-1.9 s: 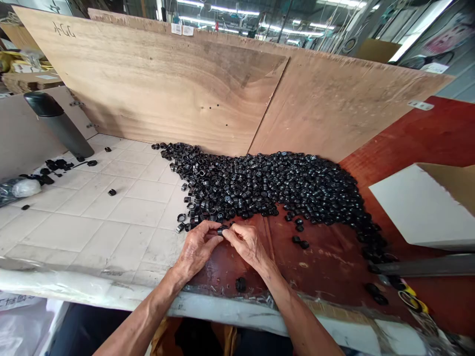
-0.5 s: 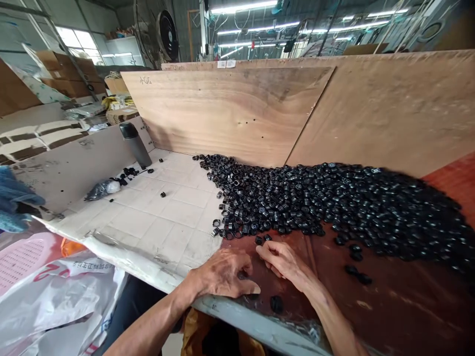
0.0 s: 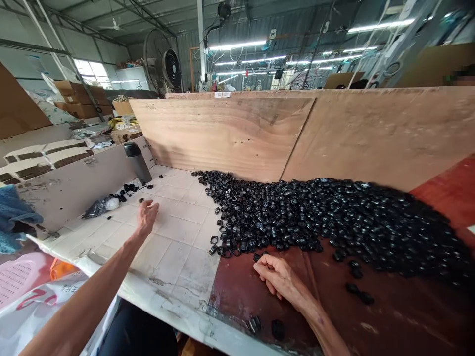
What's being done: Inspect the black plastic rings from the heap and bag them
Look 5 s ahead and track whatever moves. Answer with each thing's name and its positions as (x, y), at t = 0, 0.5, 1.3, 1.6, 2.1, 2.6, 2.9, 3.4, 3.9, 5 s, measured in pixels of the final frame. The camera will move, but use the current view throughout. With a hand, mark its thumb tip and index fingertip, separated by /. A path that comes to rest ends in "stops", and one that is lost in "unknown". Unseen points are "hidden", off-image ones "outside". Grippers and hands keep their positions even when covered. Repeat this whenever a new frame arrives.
black plastic ring: hidden hidden hidden (241, 257) (247, 258) (256, 262) stops
left hand: (162, 202)/(158, 200) (238, 293)/(234, 288) (222, 253)/(212, 241) (240, 265)/(240, 251) (253, 273)/(257, 265) (251, 269)/(249, 260) (252, 264)/(246, 256) (253, 266)/(252, 259) stops
right hand: (254, 262)/(262, 275) (328, 283)/(327, 289) (256, 269)/(251, 259) (261, 263)/(259, 257) (267, 264)/(262, 259) (258, 265)/(253, 259) (258, 263)/(253, 259) (256, 257)/(253, 256) (256, 257)/(252, 252) (256, 260)/(259, 267)

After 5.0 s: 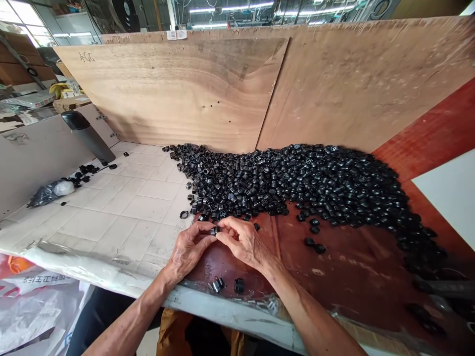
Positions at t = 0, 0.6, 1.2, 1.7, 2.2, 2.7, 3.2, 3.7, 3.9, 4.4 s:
black plastic ring: (215, 230) (214, 233) (220, 250) (228, 277) stops
black plastic ring: hidden hidden hidden (209, 229) (216, 237) stops
left hand: (215, 236)/(214, 229) (215, 237)/(214, 229) (221, 254)/(222, 252) (209, 233)/(211, 221) (215, 241)/(216, 235) (213, 240)/(214, 231) (215, 239)/(210, 239) (215, 239)/(214, 231) stops
right hand: (218, 232)/(222, 238) (219, 232)/(221, 236) (222, 242)/(233, 252) (253, 229)/(249, 227) (226, 233)/(227, 231) (225, 228)/(224, 225) (220, 234)/(221, 230) (218, 233)/(219, 227) (218, 231)/(217, 228) (219, 227)/(218, 233)

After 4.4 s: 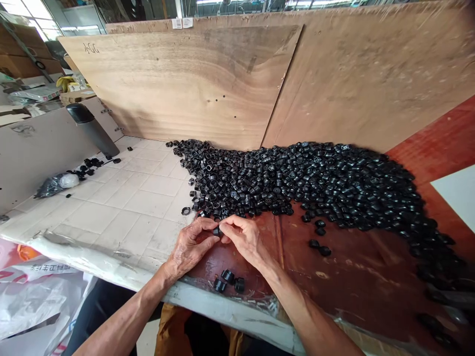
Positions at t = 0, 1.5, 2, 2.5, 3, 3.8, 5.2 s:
black plastic ring: (217, 231) (213, 229) (215, 232) (214, 272) stops
right hand: (220, 225)/(219, 230) (217, 229)/(226, 241) (219, 234)/(219, 233) (243, 222)/(239, 216) (231, 233)/(232, 228) (222, 236)/(220, 230) (224, 222)/(223, 232)

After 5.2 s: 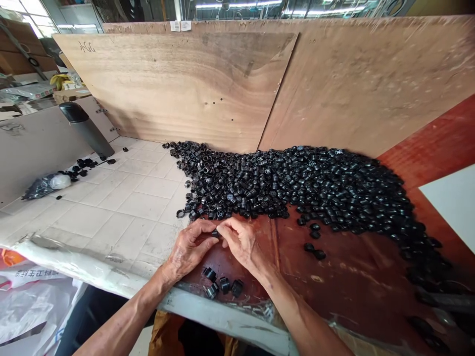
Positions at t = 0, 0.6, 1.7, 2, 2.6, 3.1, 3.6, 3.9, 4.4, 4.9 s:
black plastic ring: (215, 233) (213, 232) (215, 234) (215, 238) (217, 264) (224, 270) stops
left hand: (216, 239)/(217, 232) (213, 237)/(216, 229) (215, 239)/(216, 232) (214, 240)/(217, 235) (217, 266)/(216, 263) (210, 222)/(216, 220) (215, 226)/(217, 222) (218, 237)/(216, 230) (216, 235)/(215, 223) (216, 234)/(210, 239)
right hand: (220, 226)/(219, 235) (221, 224)/(227, 242) (220, 231)/(220, 237) (218, 236)/(219, 238) (221, 244)/(228, 253) (237, 225)/(236, 224) (227, 231)/(225, 230) (223, 239)/(217, 231) (227, 228)/(226, 223) (221, 232)/(222, 226)

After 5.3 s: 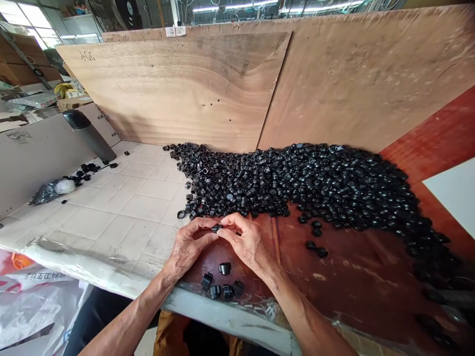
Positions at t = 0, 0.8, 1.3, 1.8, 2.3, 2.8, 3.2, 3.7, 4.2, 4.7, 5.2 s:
black plastic ring: (216, 228) (214, 227) (209, 227) (209, 228) (210, 230) (209, 229) (205, 265) stops
black plastic ring: hidden hidden hidden hidden hidden hidden hidden (202, 226) (209, 229) (209, 228) (211, 231)
left hand: (217, 235)/(215, 226) (217, 235)/(214, 228) (216, 234)/(213, 228) (216, 234)/(212, 227) (217, 235)/(215, 229) (217, 235)/(216, 230) (218, 244)/(207, 254) (207, 229)/(208, 230) (210, 236)/(211, 225) (215, 233)/(214, 225) (218, 236)/(220, 230)
right hand: (221, 229)/(221, 228) (220, 229)/(217, 227) (220, 227)/(219, 236) (219, 231)/(221, 238) (221, 227)/(222, 236) (219, 233)/(219, 233) (227, 231)/(235, 239) (229, 231)/(223, 228) (225, 230)/(220, 227) (221, 230)/(215, 228) (220, 226)/(218, 225)

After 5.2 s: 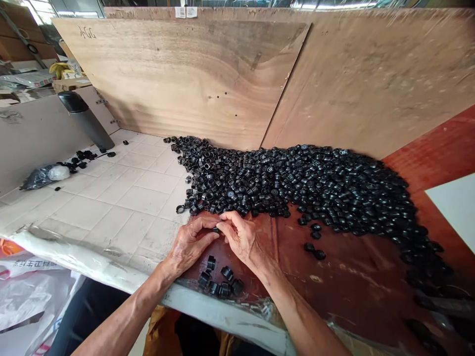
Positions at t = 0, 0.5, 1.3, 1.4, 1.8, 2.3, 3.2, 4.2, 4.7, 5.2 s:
black plastic ring: (217, 229) (217, 226) (215, 225) (217, 228) (216, 226) (238, 260) stops
left hand: (218, 233)/(220, 227) (217, 233)/(219, 225) (216, 232)/(218, 226) (217, 232)/(219, 226) (217, 230)/(216, 226) (202, 221)/(195, 227) (209, 230)/(211, 224) (212, 230)/(211, 221) (213, 226)/(212, 216) (216, 229)/(212, 220)
right hand: (221, 223)/(218, 222) (223, 220)/(224, 230) (221, 228)/(220, 229) (223, 223)/(225, 235) (222, 230)/(219, 226) (234, 224)/(238, 230) (242, 222)/(242, 223) (228, 228)/(220, 225) (221, 226)/(218, 218) (219, 226)/(216, 221)

